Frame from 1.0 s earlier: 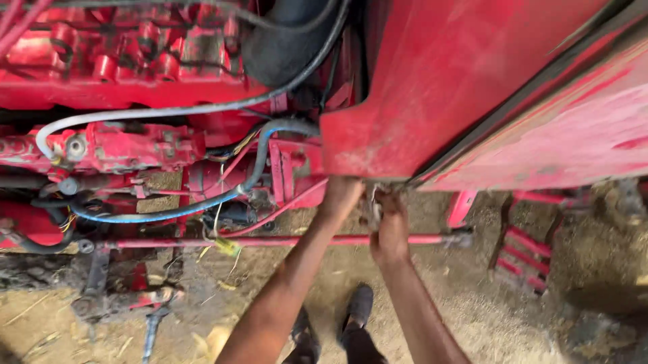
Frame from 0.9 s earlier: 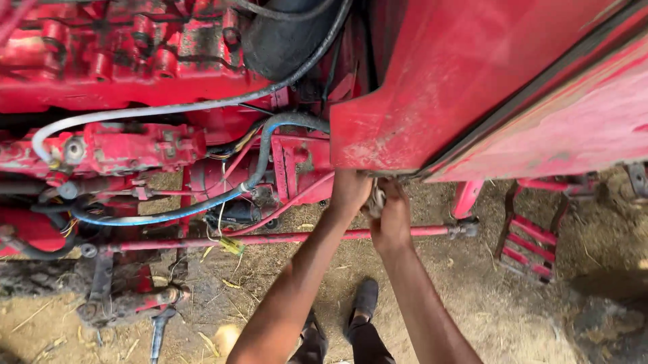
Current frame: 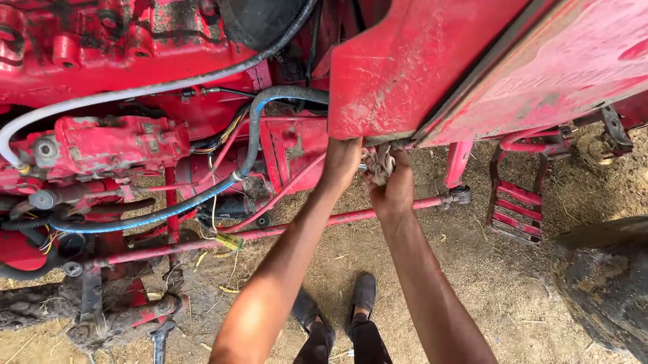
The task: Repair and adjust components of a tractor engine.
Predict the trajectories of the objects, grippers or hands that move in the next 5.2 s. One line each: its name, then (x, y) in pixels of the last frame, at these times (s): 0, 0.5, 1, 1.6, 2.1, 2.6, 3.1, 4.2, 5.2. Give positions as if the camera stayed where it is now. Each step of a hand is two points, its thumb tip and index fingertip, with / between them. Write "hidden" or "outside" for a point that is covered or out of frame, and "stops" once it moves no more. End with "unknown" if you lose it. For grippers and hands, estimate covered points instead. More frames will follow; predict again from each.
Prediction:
dirty beige rag: (379, 165) (374, 176) (378, 175) (378, 174) (377, 173) (379, 172) (377, 172) (377, 176) (379, 179)
left hand: (364, 124)/(370, 122) (356, 121)/(358, 117) (361, 123)/(365, 124) (360, 122)/(366, 126) (361, 123)/(366, 123) (358, 130)/(362, 128) (358, 133)/(363, 134) (356, 142)/(364, 136) (351, 132)/(354, 132)
right hand: (394, 148)/(384, 143) (388, 161)/(376, 155) (389, 161)/(380, 157) (389, 159)/(379, 157) (387, 158)/(377, 156) (389, 157)/(378, 154) (387, 158)/(376, 154) (387, 159)/(376, 158) (385, 163)/(376, 162)

